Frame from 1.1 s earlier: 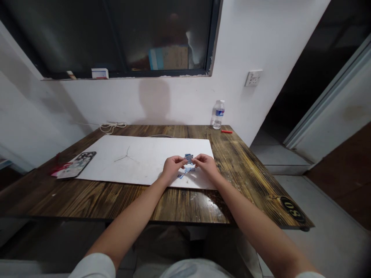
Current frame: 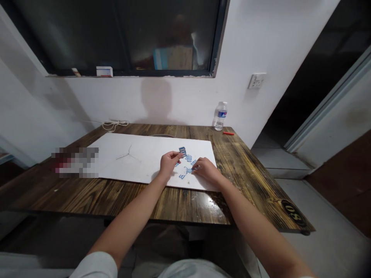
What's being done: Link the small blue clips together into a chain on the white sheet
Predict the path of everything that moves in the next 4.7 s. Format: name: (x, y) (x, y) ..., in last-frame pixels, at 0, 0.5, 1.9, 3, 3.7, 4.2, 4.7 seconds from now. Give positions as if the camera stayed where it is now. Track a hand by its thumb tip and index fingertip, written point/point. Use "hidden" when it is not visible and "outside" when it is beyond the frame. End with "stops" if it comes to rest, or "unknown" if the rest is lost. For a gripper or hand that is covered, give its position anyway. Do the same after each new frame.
bunch of small blue clips: (183, 151) (183, 151) (190, 158) (186, 154) (187, 155) (189, 159) (190, 159)
small blue clip: (191, 171) (191, 170) (192, 159) hidden hidden hidden hidden
left hand: (183, 154)/(182, 155) (184, 154)/(182, 155) (192, 162)/(189, 163) (186, 157)/(184, 158) (187, 157)/(185, 158) (191, 161)/(188, 162) (193, 163)/(190, 165)
right hand: (193, 173)/(192, 169) (192, 170)/(194, 170) (192, 163)/(196, 160) (198, 172)/(196, 172) (197, 163)/(196, 164) (194, 161)/(197, 161) (192, 164)/(194, 162)

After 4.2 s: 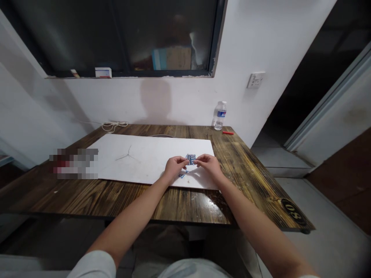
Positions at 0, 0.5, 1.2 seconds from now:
right hand: (194, 161)/(197, 161) (191, 164)/(194, 162) (192, 173)/(192, 172)

